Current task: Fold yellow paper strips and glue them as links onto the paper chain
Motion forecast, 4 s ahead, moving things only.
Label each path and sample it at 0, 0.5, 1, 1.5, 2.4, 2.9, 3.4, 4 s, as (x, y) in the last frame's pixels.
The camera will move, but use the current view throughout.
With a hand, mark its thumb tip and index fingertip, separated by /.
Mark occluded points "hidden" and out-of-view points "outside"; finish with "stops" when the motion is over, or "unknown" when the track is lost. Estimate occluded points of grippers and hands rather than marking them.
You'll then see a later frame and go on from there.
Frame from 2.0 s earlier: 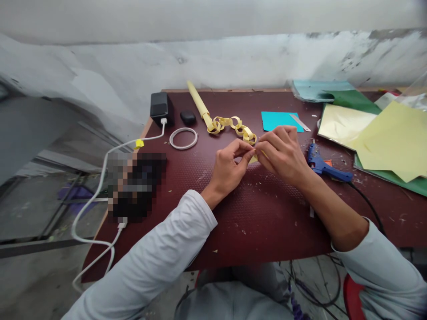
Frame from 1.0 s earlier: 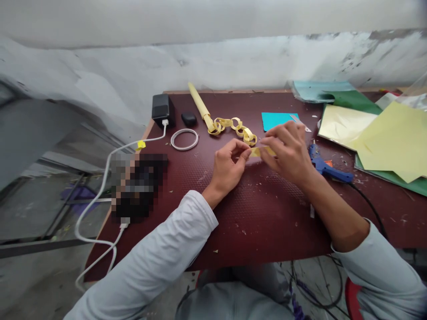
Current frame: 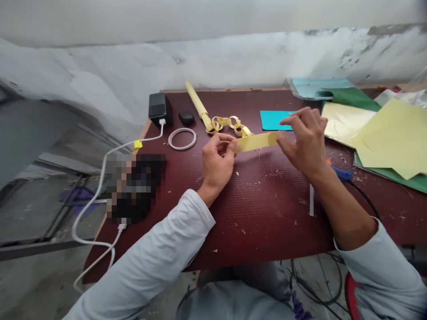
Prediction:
yellow paper strip: (257, 141) (257, 151) (250, 134) (259, 156) (258, 153) (259, 152) (247, 138) (258, 150)
left hand: (237, 141)/(234, 143) (253, 148)/(249, 151) (228, 135)/(226, 139) (259, 152)/(254, 153) (254, 147)/(248, 148) (254, 146)/(248, 149) (225, 132)/(219, 136) (252, 144)/(244, 147)
right hand: (279, 132)/(278, 130) (261, 146)/(259, 148) (292, 123)/(291, 126) (259, 148)/(259, 152) (264, 145)/(261, 143) (266, 144)/(265, 148) (291, 128)/(292, 131) (264, 144)/(264, 148)

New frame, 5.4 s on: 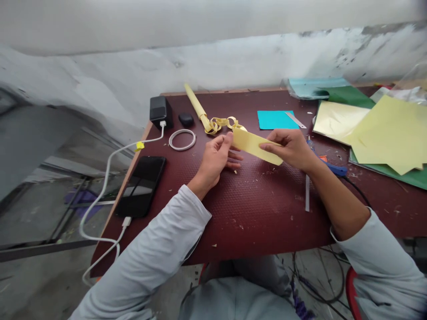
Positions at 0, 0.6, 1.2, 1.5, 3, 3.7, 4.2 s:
yellow paper strip: (256, 147) (261, 139) (263, 132) (261, 133) (267, 130) (258, 127) (265, 123)
left hand: (237, 132)/(237, 144) (247, 144)/(239, 154) (254, 148)/(249, 152) (253, 150)/(248, 153) (256, 151)/(251, 151) (245, 152)/(245, 154) (251, 150)/(249, 151)
right hand: (260, 147)/(268, 150) (276, 127)/(280, 128) (253, 153)/(255, 151) (259, 147)/(261, 148) (247, 154)/(247, 152) (279, 120)/(284, 127) (254, 149)/(258, 152)

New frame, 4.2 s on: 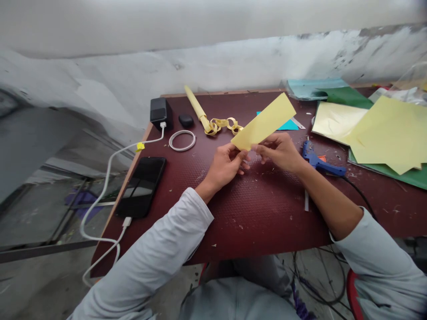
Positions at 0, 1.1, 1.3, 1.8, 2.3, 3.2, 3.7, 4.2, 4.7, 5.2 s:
yellow paper strip: (264, 124) (258, 147) (258, 149) (254, 145) (255, 149) (257, 149) (259, 147) (262, 145) (264, 143) (264, 143)
left hand: (251, 150)/(248, 151) (256, 156)/(251, 153) (253, 156)/(251, 154) (247, 148)/(250, 150) (257, 152)/(258, 157) (263, 161)/(262, 158) (261, 158)/(255, 151) (259, 161)/(259, 147) (260, 164)/(258, 147) (259, 169)/(259, 147)
right hand: (253, 149)/(258, 152) (274, 124)/(275, 143) (278, 119)/(276, 138) (261, 153)/(257, 121) (253, 154)/(246, 143) (254, 148)/(255, 149) (255, 144)/(258, 148) (259, 140)/(260, 145) (261, 137)/(262, 142) (261, 136)/(263, 141)

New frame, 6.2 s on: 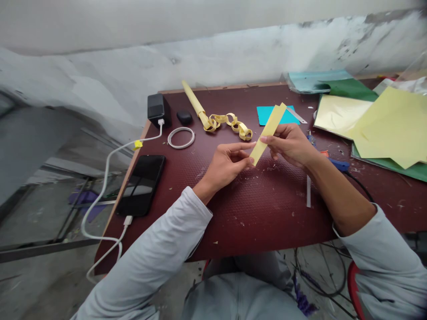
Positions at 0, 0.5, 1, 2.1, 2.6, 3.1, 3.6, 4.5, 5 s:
yellow paper strip: (268, 134) (268, 139) (262, 131) (256, 135) (256, 138) (255, 141) (256, 144) (254, 153) (265, 139)
left hand: (258, 161)/(259, 145) (256, 163)/(259, 147) (240, 145)/(240, 134) (241, 141)/(239, 133) (246, 144)/(244, 137) (245, 147)/(245, 140) (247, 150)/(250, 143) (248, 155)/(250, 149) (256, 148)/(253, 140)
right hand: (260, 138)/(263, 142) (284, 111)/(288, 128) (282, 116)/(288, 129) (276, 131)/(278, 133) (276, 132)/(279, 136) (276, 131)/(279, 138) (268, 139)/(269, 137) (264, 150)/(273, 153) (252, 151)/(255, 149)

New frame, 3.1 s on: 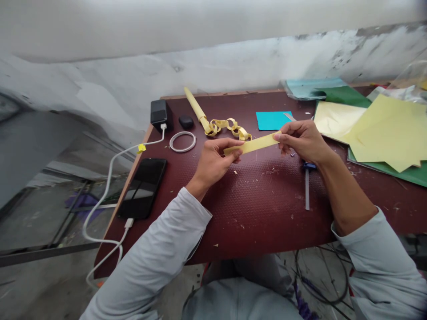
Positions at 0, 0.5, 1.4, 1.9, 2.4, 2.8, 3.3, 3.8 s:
yellow paper strip: (254, 145) (255, 148) (254, 157) (264, 143) (261, 143) (259, 142) (267, 140) (258, 138)
left hand: (245, 151)/(245, 144) (247, 154)/(249, 147) (248, 159)/(250, 153) (255, 152)/(252, 145) (253, 155)/(251, 145) (253, 153)/(250, 144) (259, 155)/(256, 146) (251, 152)/(249, 143)
right hand: (274, 136)/(277, 143) (267, 143)/(268, 141) (263, 154)/(272, 157) (251, 155)/(255, 153) (265, 142)/(271, 145) (275, 132)/(285, 139) (255, 153)/(260, 152) (274, 130)/(278, 137)

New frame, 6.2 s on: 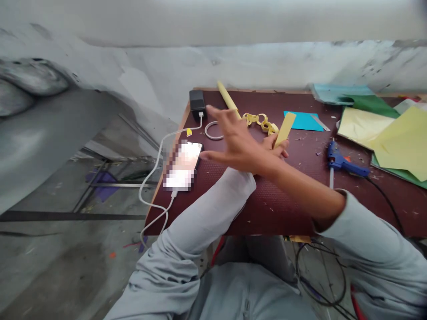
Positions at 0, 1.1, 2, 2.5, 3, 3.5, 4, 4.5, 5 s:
yellow paper strip: hidden hidden (286, 149) (297, 131) (302, 130) (298, 134) (313, 132) (310, 131) (298, 126)
right hand: (210, 152)/(210, 109) (233, 122)/(237, 101) (300, 124)/(301, 140) (298, 129)/(302, 142) (286, 147)/(281, 148) (311, 122)/(317, 130) (289, 146)/(289, 147) (301, 139)/(311, 140) (332, 116)/(340, 121)

